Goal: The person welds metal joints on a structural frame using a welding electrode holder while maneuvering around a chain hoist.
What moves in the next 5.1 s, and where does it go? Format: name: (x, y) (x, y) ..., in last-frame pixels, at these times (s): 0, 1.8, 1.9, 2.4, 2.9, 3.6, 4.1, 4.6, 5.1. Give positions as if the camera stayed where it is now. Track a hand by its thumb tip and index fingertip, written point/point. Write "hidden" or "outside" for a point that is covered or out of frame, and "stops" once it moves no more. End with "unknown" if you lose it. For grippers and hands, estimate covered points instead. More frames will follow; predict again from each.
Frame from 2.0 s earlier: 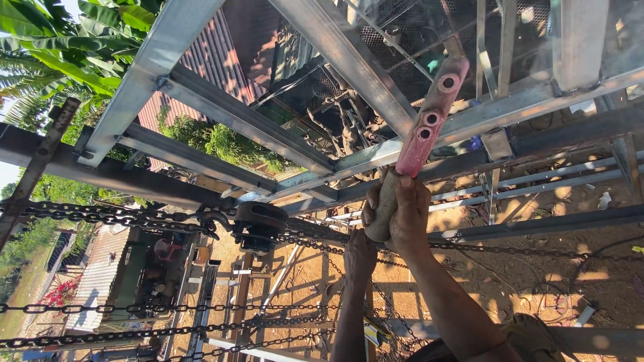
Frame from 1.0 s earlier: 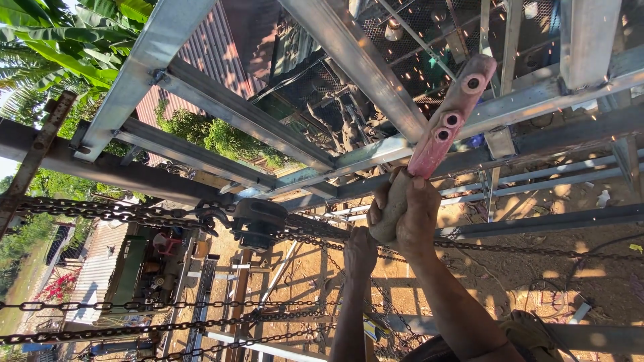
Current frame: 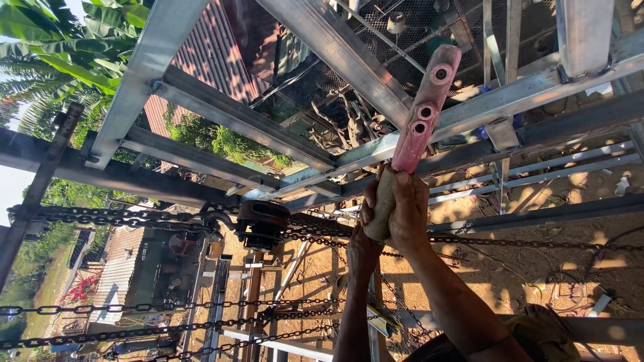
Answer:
pink welding electrode holder: (414, 140) (501, 156) (507, 154) (540, 162) (534, 158) (448, 136) (424, 134) (431, 142) (420, 138)
bundle of welding rods: hidden (329, 185) (360, 169) (389, 127) (353, 56) (368, 244) stops
left hand: (380, 234)/(375, 230) (365, 170)/(326, 160) (411, 163)/(356, 153) (382, 59)/(376, 77) (377, 47)/(390, 64) (369, 237)/(368, 238) (366, 234)/(360, 234) stops
right hand: (402, 173)/(377, 178) (485, 181)/(458, 184) (490, 182)/(463, 183) (519, 191)/(488, 184) (512, 191)/(481, 187) (435, 175)/(407, 174) (414, 169)/(387, 173) (417, 175)/(389, 179) (408, 173)/(381, 176)

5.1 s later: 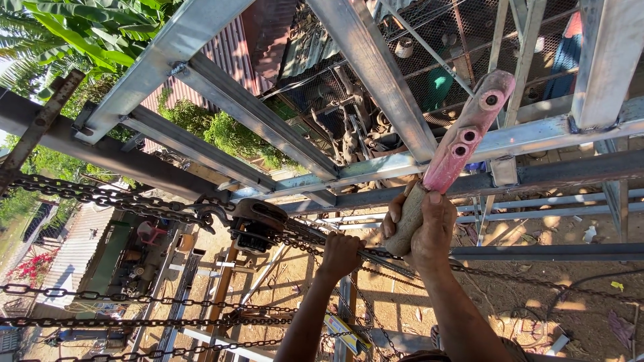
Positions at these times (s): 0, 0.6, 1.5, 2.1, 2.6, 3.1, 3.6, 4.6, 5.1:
pink welding electrode holder: (450, 162) (448, 160) (446, 161) (446, 159) (451, 164) (443, 160) (443, 171) (455, 180) (492, 223)
right hand: (435, 193)/(404, 193) (433, 192)/(402, 192) (432, 194)/(401, 192) (431, 191)/(400, 189) (435, 194)/(403, 190) (430, 191)/(400, 189) (424, 200)/(399, 195) (433, 207)/(406, 199) (488, 260)/(444, 224)

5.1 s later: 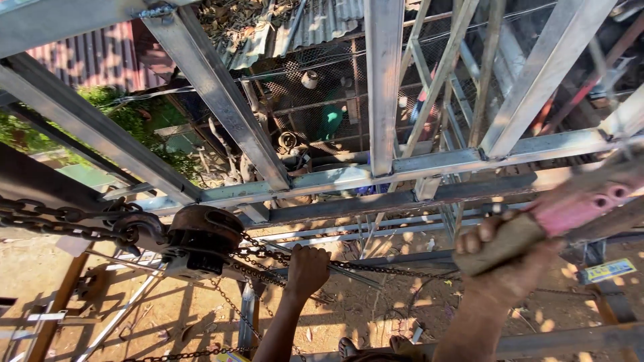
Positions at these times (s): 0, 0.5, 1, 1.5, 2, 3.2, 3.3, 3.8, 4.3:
pink welding electrode holder: (569, 213) (489, 213) (434, 213) (406, 159) (406, 143) (395, 137) (399, 137) (395, 144) (404, 134)
left hand: (326, 258)/(320, 264) (336, 257)/(327, 265) (339, 268)/(325, 270) (336, 259)/(325, 270) (333, 256)/(322, 267) (326, 249)/(317, 264) (328, 249)/(319, 262) (333, 254)/(322, 264) (334, 250)/(321, 263)
right hand: (568, 244)/(509, 219) outside (437, 249)/(459, 234) (405, 199)/(426, 178) (407, 184)/(424, 159) (396, 179)/(414, 161) (400, 180)/(419, 165) (395, 184)/(417, 170) (404, 178)/(425, 162)

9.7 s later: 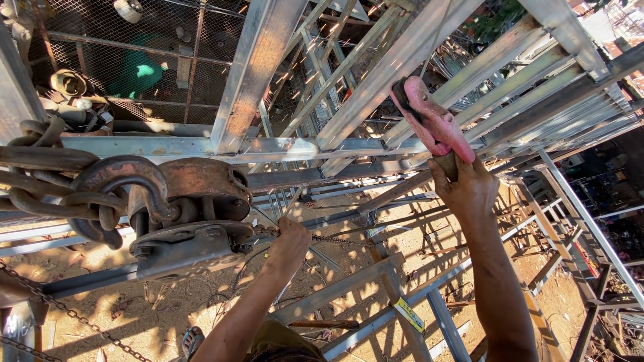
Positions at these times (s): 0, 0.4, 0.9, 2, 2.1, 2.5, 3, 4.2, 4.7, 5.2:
pink welding electrode holder: (435, 125) (442, 119) (442, 116) (444, 114) (443, 117) (445, 115) (438, 119) (441, 117) (446, 112) (439, 121)
right hand: (431, 161)/(452, 150) (435, 156)/(457, 146) (434, 157)/(456, 145) (435, 155)/(460, 140) (435, 159)/(458, 143) (436, 156)/(460, 141) (432, 159)/(455, 145) (434, 159)/(455, 149) (435, 154)/(460, 139) (434, 159)/(457, 148)

